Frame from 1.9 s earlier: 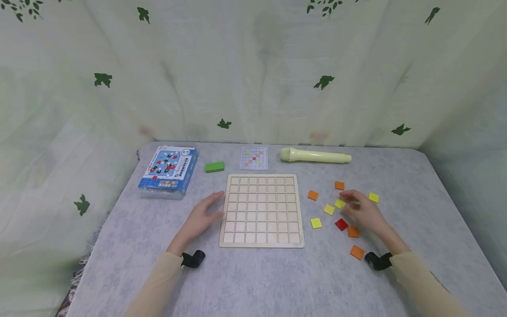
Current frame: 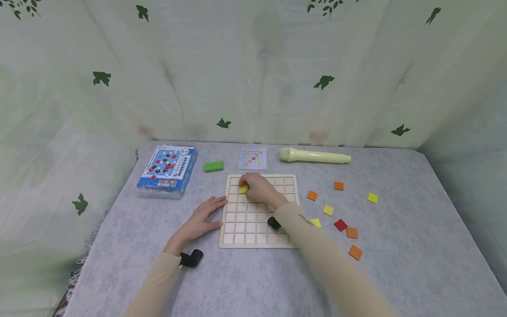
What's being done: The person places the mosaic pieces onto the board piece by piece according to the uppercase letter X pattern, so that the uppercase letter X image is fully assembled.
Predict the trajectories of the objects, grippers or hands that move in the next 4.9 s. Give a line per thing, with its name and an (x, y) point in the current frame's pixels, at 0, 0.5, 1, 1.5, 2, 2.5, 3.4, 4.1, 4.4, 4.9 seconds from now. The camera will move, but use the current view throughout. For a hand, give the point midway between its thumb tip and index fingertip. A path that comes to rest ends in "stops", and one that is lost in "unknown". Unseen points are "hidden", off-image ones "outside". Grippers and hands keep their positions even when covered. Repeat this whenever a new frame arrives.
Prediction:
orange square mosaic tile: (312, 195) (312, 195) (312, 195) (301, 190) (281, 188) stops
yellow square mosaic tile: (328, 210) (328, 210) (328, 210) (328, 210) (328, 210) (328, 210) (304, 201) (253, 197) stops
right hand: (237, 189) (241, 185) (301, 192) (294, 190) (274, 188) (298, 191) (296, 202) (247, 197) (245, 196) (302, 184)

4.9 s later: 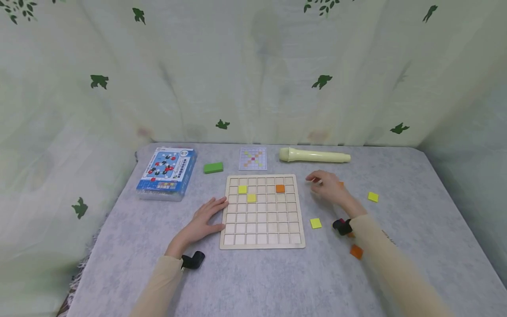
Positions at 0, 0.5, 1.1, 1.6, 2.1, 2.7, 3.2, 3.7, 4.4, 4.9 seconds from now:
orange square mosaic tile: (341, 184) (335, 186) (274, 199) stops
red square mosaic tile: (341, 224) (341, 224) (341, 224) (341, 224) (341, 224) (333, 220) (285, 206) (261, 206) stops
right hand: (301, 184) (325, 186) (266, 199) (266, 195) (320, 207) (324, 222) (276, 209) (253, 207) (312, 209) (343, 234)

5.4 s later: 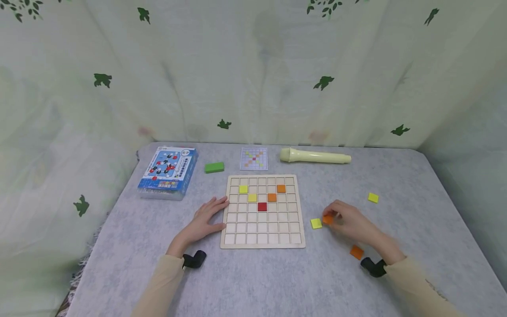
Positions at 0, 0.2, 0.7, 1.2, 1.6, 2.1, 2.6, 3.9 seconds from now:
orange square mosaic tile: (328, 219) (300, 214) (255, 217) stops
yellow square mosaic tile: (316, 224) (316, 224) (316, 224) (316, 224) (316, 224) (305, 217) (272, 216) (273, 217)
right hand: (319, 221) (292, 217) (248, 217) (248, 215) (299, 216) (297, 219) (265, 217) (343, 251)

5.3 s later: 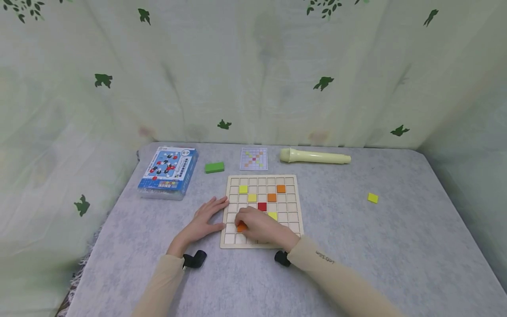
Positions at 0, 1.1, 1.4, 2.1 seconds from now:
yellow square mosaic tile: (372, 198) (372, 198) (372, 198) (320, 209)
right hand: (231, 228) (348, 196) (364, 197) (313, 209)

